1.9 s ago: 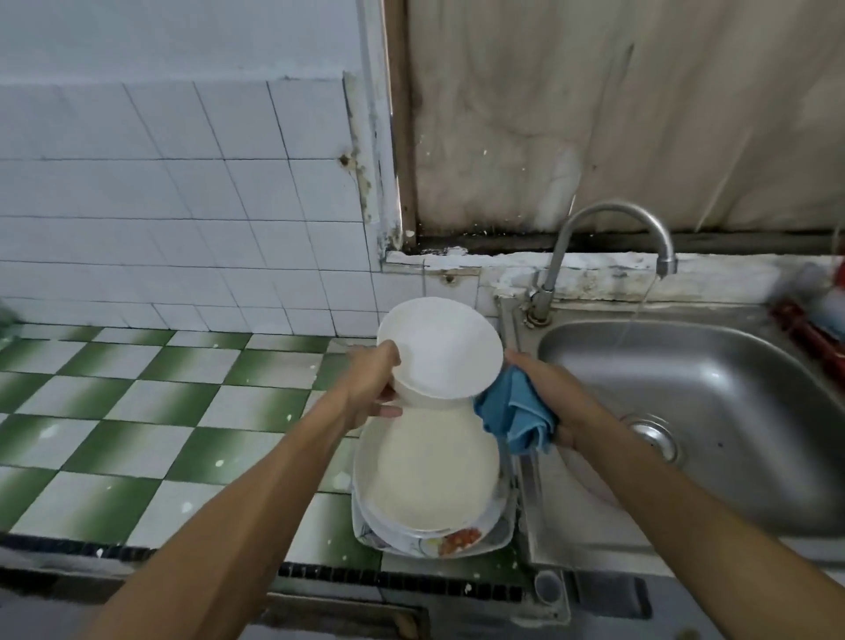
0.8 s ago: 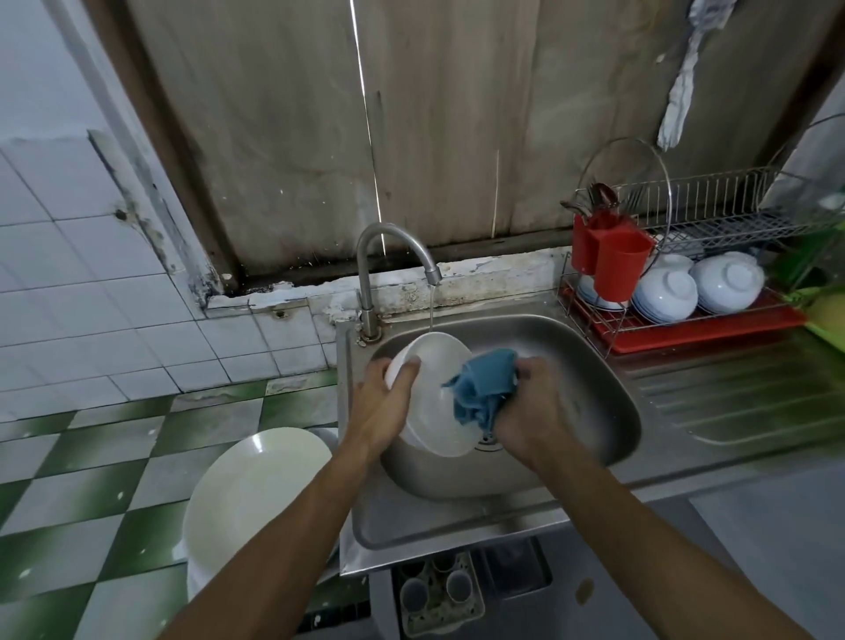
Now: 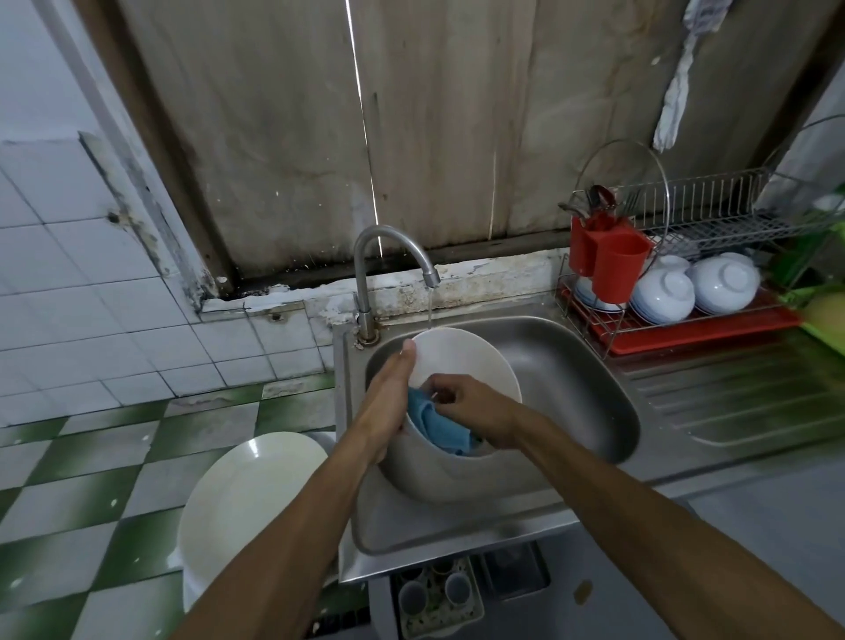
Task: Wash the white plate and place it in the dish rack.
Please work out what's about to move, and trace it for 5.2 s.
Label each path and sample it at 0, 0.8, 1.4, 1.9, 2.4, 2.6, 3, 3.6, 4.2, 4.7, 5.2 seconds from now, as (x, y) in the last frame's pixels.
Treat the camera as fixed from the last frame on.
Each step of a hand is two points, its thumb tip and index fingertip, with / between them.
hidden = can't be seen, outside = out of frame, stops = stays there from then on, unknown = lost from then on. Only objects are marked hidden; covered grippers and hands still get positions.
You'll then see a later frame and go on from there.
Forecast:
white bowl: (459, 389) (438, 392) (433, 368) (437, 406) (442, 414) (441, 399) (438, 396) (459, 388) (454, 412) (445, 394) (431, 373)
blue dishcloth: (440, 422) (432, 441) (500, 370) (466, 356) (419, 377) (484, 344) (457, 379) (435, 414) (463, 453) (476, 339) (447, 390)
left hand: (413, 339)/(432, 350) (389, 326)/(422, 369) (388, 358)/(402, 348) (400, 333)/(423, 348) (414, 338)/(440, 358) (411, 320)/(435, 349) (407, 331)/(441, 388) (417, 352)/(439, 365) (412, 355)/(427, 375) (382, 347)/(420, 368) (382, 372)/(407, 370)
right hand: (420, 407)/(415, 403) (413, 459)/(410, 430) (493, 357)/(498, 351) (461, 308)/(441, 332) (416, 339)/(408, 337) (470, 291)/(452, 342) (429, 357)/(466, 385) (439, 411)/(427, 418) (451, 431)/(436, 443) (458, 335)/(451, 354) (414, 430)/(444, 369)

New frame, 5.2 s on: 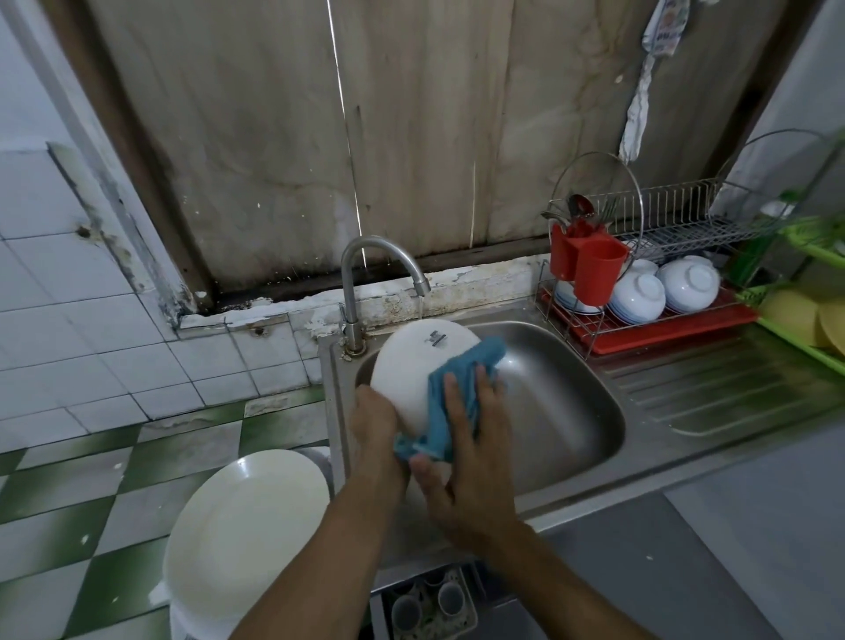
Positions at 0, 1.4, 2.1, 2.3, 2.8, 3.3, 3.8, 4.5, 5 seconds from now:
white bowl: (426, 380) (451, 411) (464, 417) (468, 405) (437, 411) (426, 373) (453, 415) (459, 424) (543, 395)
blue dishcloth: (450, 396) (486, 368) (479, 448) (438, 393) (485, 362) (456, 377) (492, 395) (502, 401) (615, 447)
left hand: (378, 381)/(402, 379) (402, 328)/(411, 374) (423, 370)/(439, 383) (419, 357)/(444, 371) (392, 359)/(426, 367) (371, 366)/(394, 363) (398, 356)/(416, 366) (416, 349)/(431, 367) (467, 339)/(487, 353)
right hand: (421, 437)/(445, 375) (458, 334)/(480, 376) (477, 430)/(464, 413) (437, 366)/(434, 366) (445, 398)/(430, 368) (423, 419)/(427, 372) (498, 331)/(478, 321) (466, 315)/(455, 327) (607, 358)/(591, 381)

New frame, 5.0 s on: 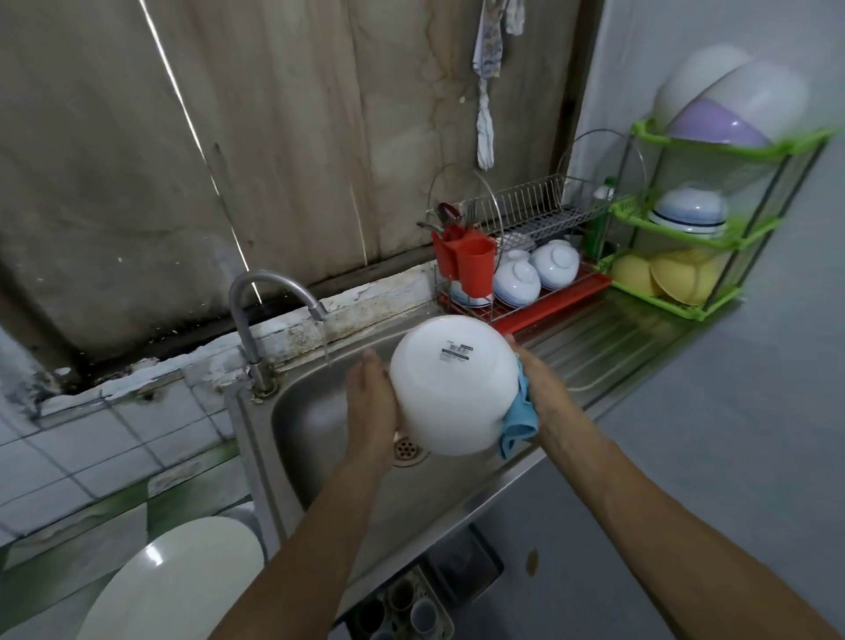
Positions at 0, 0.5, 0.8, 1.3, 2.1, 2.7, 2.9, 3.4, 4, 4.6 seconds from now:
white bowl: (454, 384) (611, 269) (686, 175) (758, 59) (794, 88) (788, 93) (788, 93) (788, 93) hidden hidden
blue dishcloth: (519, 413) (666, 313) (759, 241) (785, 143) (821, 143) (787, 159) (742, 187) (571, 319) (382, 424) (325, 460)
left hand: (370, 348)/(394, 358) (662, 278)/(583, 222) (742, 172)/(655, 135) (799, 59)/(726, 17) (822, 94)/(824, 26) (783, 94)/(781, 71) (741, 124)/(736, 130) (557, 274)/(545, 290) (345, 391)/(346, 386) (299, 465)/(298, 443)
right hand: (497, 338)/(489, 362) (680, 250)/(651, 266) (779, 149)/(741, 169) (844, 33)/(814, 61) (833, 81)/(804, 117) (818, 82)/(793, 116) (758, 125)/(735, 152) (558, 298)/(539, 302) (395, 403)/(398, 409) (346, 446)/(340, 429)

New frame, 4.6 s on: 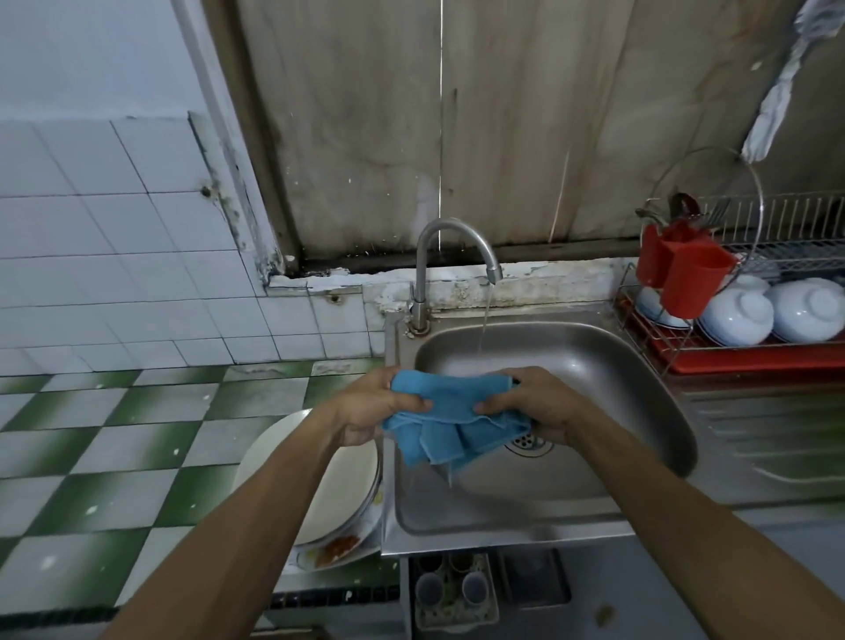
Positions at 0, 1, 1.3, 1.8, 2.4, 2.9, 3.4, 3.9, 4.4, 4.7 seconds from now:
blue dishcloth: (453, 417) (362, 438) (355, 455) (359, 446) (370, 441) (369, 435) (396, 383) (384, 407) (453, 369) (502, 403)
off-white plate: (308, 476) (320, 473) (323, 474) (322, 474) (307, 460) (310, 440) (333, 373) (440, 379) (508, 410) (497, 418)
left hand: (431, 410)/(434, 391) (262, 452)/(247, 459) (268, 494)/(231, 478) (239, 491)/(237, 488) (240, 436)/(231, 452) (252, 401)/(265, 399) (245, 340)/(271, 341) (358, 339)/(389, 356) (444, 345)/(474, 357) (436, 354)/(458, 371)
right hand: (477, 413)/(474, 395) (376, 436)/(362, 432) (365, 457)/(355, 446) (366, 456)/(358, 441) (375, 449)/(368, 433) (372, 448)/(370, 427) (401, 388)/(394, 379) (388, 407)/(382, 394) (446, 374)/(460, 340) (507, 402)/(526, 368)

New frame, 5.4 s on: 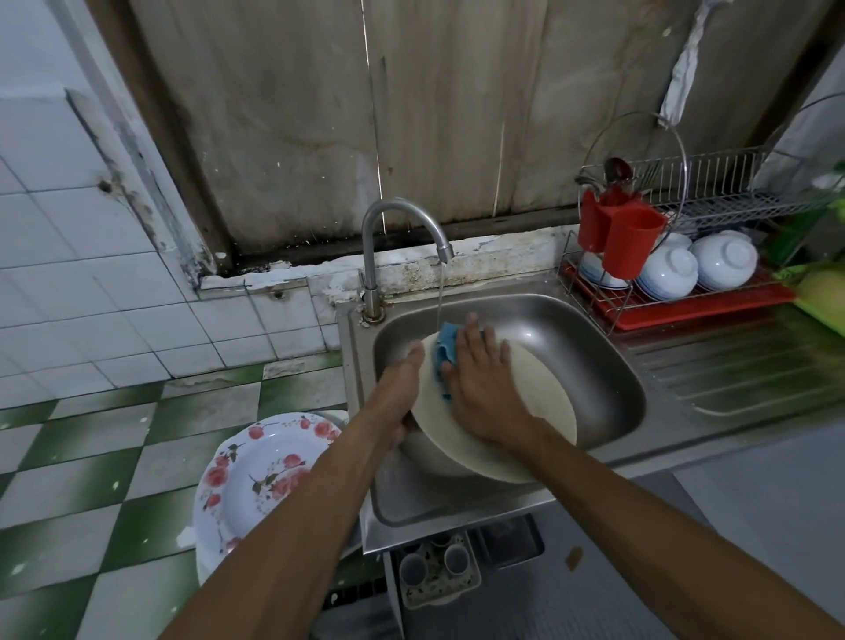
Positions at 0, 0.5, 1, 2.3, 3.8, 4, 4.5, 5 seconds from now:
blue dishcloth: (448, 354) (481, 378) (497, 366) (487, 352) (507, 338) (528, 346) (474, 351) (467, 413)
off-white plate: (491, 405) (455, 399) (435, 370) (430, 378) (441, 388) (450, 384) (462, 386) (449, 400)
left hand: (415, 342)/(440, 362) (365, 319)/(408, 362) (355, 341)/(383, 352) (348, 318)/(375, 330) (353, 296)/(396, 322) (356, 299)/(397, 334) (392, 336)/(432, 349) (381, 342)/(421, 359)
right hand: (445, 364)/(459, 326) (454, 399)/(455, 389) (470, 391)/(489, 351) (505, 327)/(488, 332) (498, 289)/(484, 319) (502, 307)/(500, 344) (481, 298)/(463, 301) (467, 407)/(459, 387)

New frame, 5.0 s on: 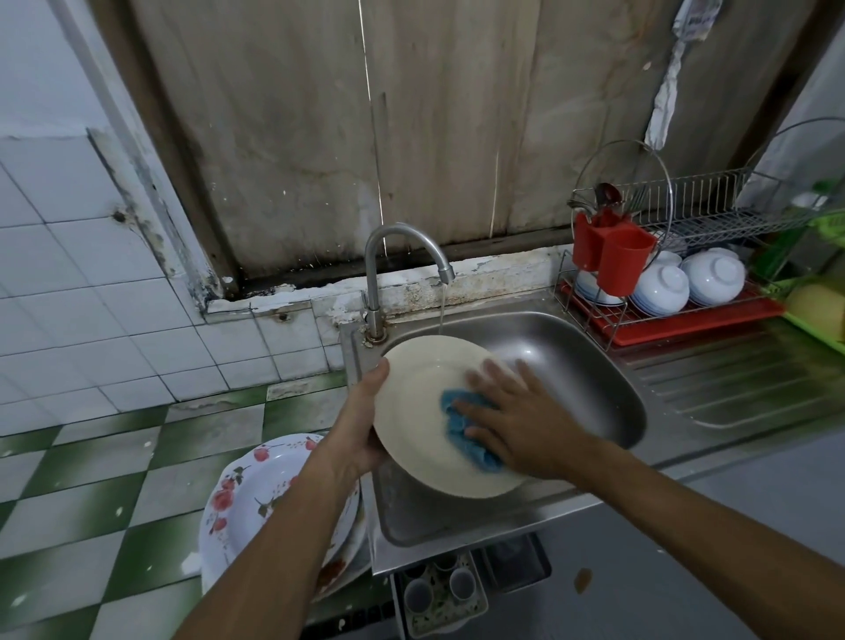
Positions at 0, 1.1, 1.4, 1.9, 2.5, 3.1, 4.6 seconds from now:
blue dishcloth: (470, 428) (450, 477) (550, 333) (452, 397) (521, 424) (733, 344) (697, 159)
off-white plate: (453, 416) (452, 409) (473, 393) (496, 400) (473, 391) (653, 360) (658, 154)
left hand: (385, 360)/(424, 376) (377, 347)/(413, 368) (383, 350)/(415, 380) (428, 356)/(457, 364) (409, 386)/(423, 389) (642, 284)/(654, 295) (636, 151)/(643, 140)
right hand: (470, 422)/(462, 402) (452, 502)/(416, 438) (512, 338)/(512, 325) (425, 400)/(421, 368) (496, 437)/(505, 385) (710, 331)/(702, 310) (692, 159)/(699, 132)

